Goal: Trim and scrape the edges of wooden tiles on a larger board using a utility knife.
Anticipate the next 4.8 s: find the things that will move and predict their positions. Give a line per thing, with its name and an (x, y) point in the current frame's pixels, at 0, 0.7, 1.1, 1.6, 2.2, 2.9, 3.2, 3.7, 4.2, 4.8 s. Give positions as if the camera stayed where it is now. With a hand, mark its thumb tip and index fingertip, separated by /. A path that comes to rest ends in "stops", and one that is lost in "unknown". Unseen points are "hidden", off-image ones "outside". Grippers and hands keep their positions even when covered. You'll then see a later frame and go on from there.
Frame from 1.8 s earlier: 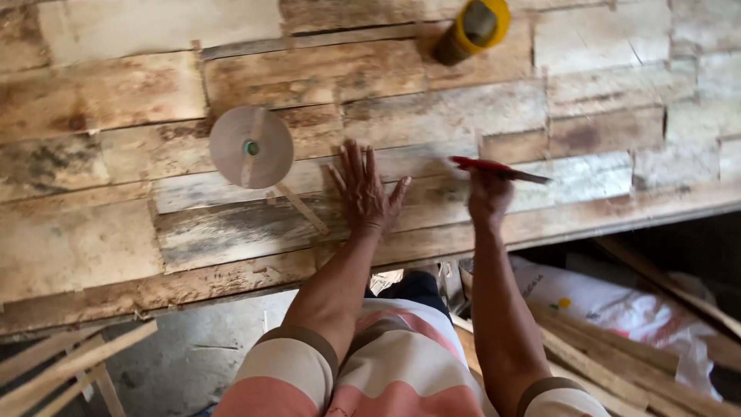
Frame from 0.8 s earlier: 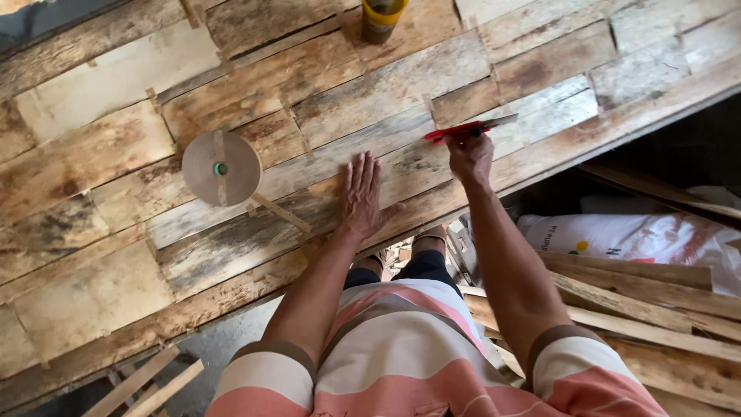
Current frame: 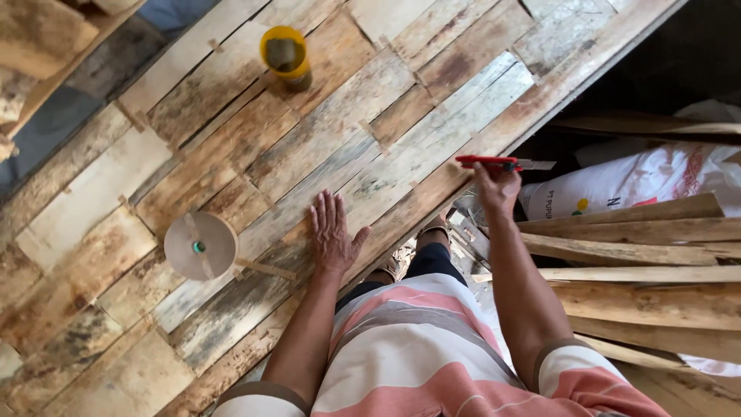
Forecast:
red utility knife: (502, 163) (557, 105) (550, 106) (543, 105) (528, 101) (515, 75) (503, 66) (509, 60) (495, 67) (496, 67)
left hand: (371, 226)/(336, 193) (420, 209)/(391, 178) (479, 182)/(467, 140) (478, 182)/(468, 133) (475, 182)/(475, 132) (469, 182)/(472, 132) (471, 180)/(471, 132) (467, 150)/(447, 121) (471, 160)/(448, 111) (469, 161)/(445, 113)
right hand: (476, 164)/(482, 160) (528, 105)/(535, 105) (522, 108)/(529, 112) (516, 111)/(522, 111) (512, 107)/(516, 107) (499, 88)/(500, 84) (488, 80)/(491, 77) (488, 71)/(493, 70) (477, 79)/(482, 76) (480, 82)/(481, 79)

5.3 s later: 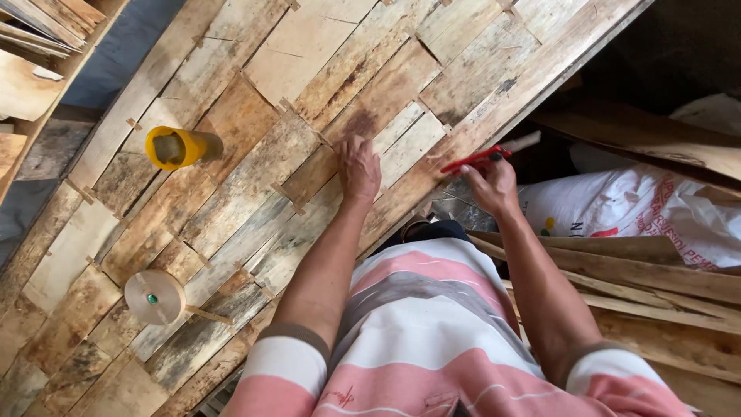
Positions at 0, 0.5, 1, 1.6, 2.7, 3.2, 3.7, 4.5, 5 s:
red utility knife: (490, 154) (481, 188) (448, 194) (428, 200) (438, 146) (407, 142) (397, 118) (384, 80) (383, 78)
left hand: (379, 156)/(370, 147) (376, 151)/(369, 138) (367, 153)/(361, 136) (383, 147)/(387, 116) (392, 172)/(373, 130) (383, 174)/(366, 143) (393, 183)/(365, 140) (387, 188)/(362, 145) (389, 191)/(362, 144)
right hand: (465, 169)/(467, 166) (457, 200)/(463, 198) (425, 207)/(432, 199) (412, 219)/(415, 208) (431, 158)/(433, 152) (413, 142)/(407, 136) (409, 126)/(402, 116) (373, 109)/(362, 106) (376, 109)/(359, 106)

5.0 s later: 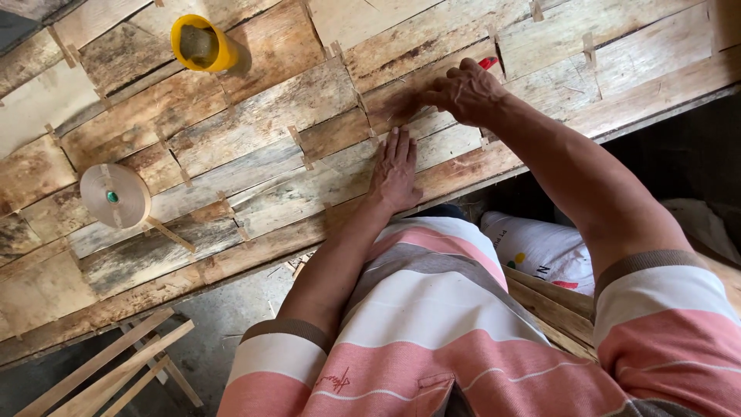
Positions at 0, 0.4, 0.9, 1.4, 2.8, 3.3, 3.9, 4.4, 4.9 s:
red utility knife: (457, 81) (454, 79) (453, 83) (457, 84) (498, 76) (495, 82) (518, 147) (527, 82) (521, 72)
left hand: (418, 192)/(411, 137) (416, 193)/(409, 138) (411, 194)/(406, 139) (411, 192)/(407, 141) (409, 196)/(402, 142) (413, 191)/(399, 144) (445, 172)/(444, 113) (440, 184)/(443, 117) (438, 186)/(442, 119)
right hand: (438, 108)/(420, 98) (441, 99)/(425, 96) (441, 110)/(414, 98) (447, 113)/(415, 100) (466, 91)/(461, 86) (492, 77)/(493, 73) (507, 147)/(512, 143) (515, 79)/(522, 81) (506, 74)/(519, 69)

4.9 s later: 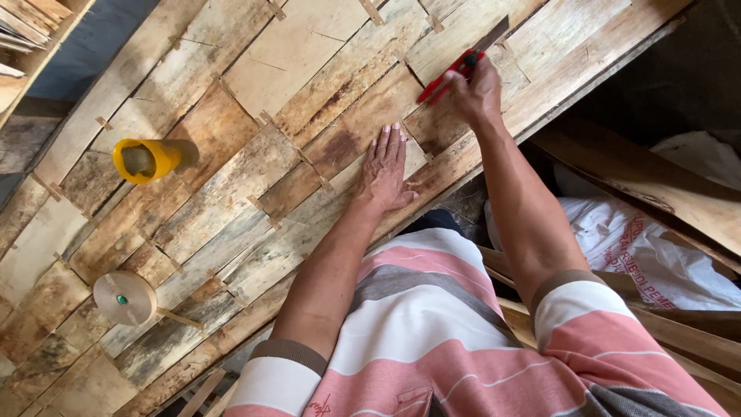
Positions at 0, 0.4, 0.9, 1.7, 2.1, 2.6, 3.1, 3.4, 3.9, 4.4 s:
red utility knife: (463, 63) (462, 63) (470, 69) (480, 69) (484, 68) (469, 65) (468, 62) (468, 78) (468, 72) (482, 120)
left hand: (415, 196)/(400, 131) (414, 194)/(400, 128) (412, 193)/(399, 127) (410, 191)/(398, 125) (409, 191)/(397, 127) (409, 192)/(398, 129) (407, 193)/(394, 131) (409, 199)/(394, 136) (410, 198)/(397, 138) (397, 196)/(388, 131)
right hand: (448, 69)/(461, 59) (448, 66)/(462, 61) (456, 74)/(470, 65) (462, 74)/(476, 68) (459, 73)/(469, 70) (456, 68)/(468, 63) (450, 71)/(462, 63) (454, 83)/(466, 74) (452, 75)/(466, 65) (469, 117)/(479, 117)

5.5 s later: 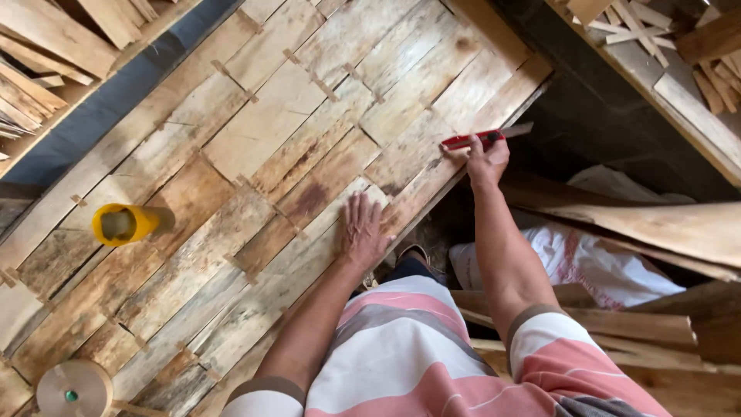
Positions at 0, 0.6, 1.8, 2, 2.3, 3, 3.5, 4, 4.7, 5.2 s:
red utility knife: (486, 138) (484, 93) (468, 89) (463, 87) (466, 82) (460, 86) (454, 84) (443, 86) (426, 89) (439, 83)
left hand: (395, 237)/(377, 200) (448, 209)/(439, 163) (440, 190)/(435, 156) (438, 194)/(437, 156) (439, 196)/(436, 153) (446, 192)/(421, 148) (441, 195)/(414, 150) (437, 197)/(414, 150) stops
right hand: (472, 135)/(481, 136) (472, 97)/(481, 94) (455, 92)/(462, 89) (452, 92)/(458, 86) (454, 86)/(462, 82) (447, 91)/(453, 88) (441, 87)/(447, 85) (433, 93)/(440, 89) (416, 97)/(426, 90) (426, 87)/(434, 84)

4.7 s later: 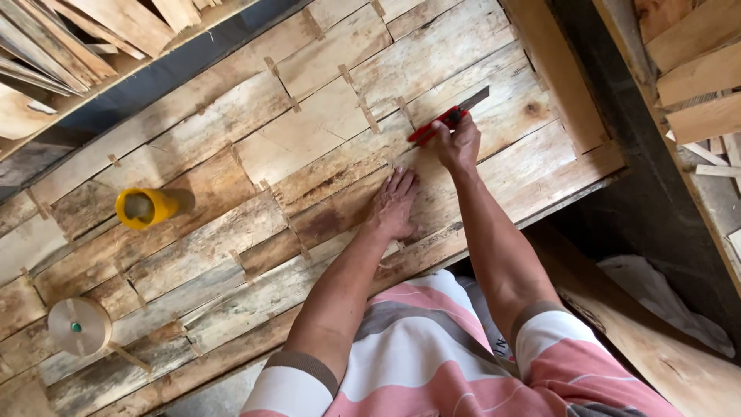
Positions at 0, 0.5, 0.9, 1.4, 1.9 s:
red utility knife: (449, 117) (465, 115) (457, 109) (446, 100) (438, 107)
right hand: (436, 122)/(449, 118) (450, 115)/(460, 114) (443, 116)/(453, 112) (434, 109)/(443, 105) (428, 121)/(436, 115)

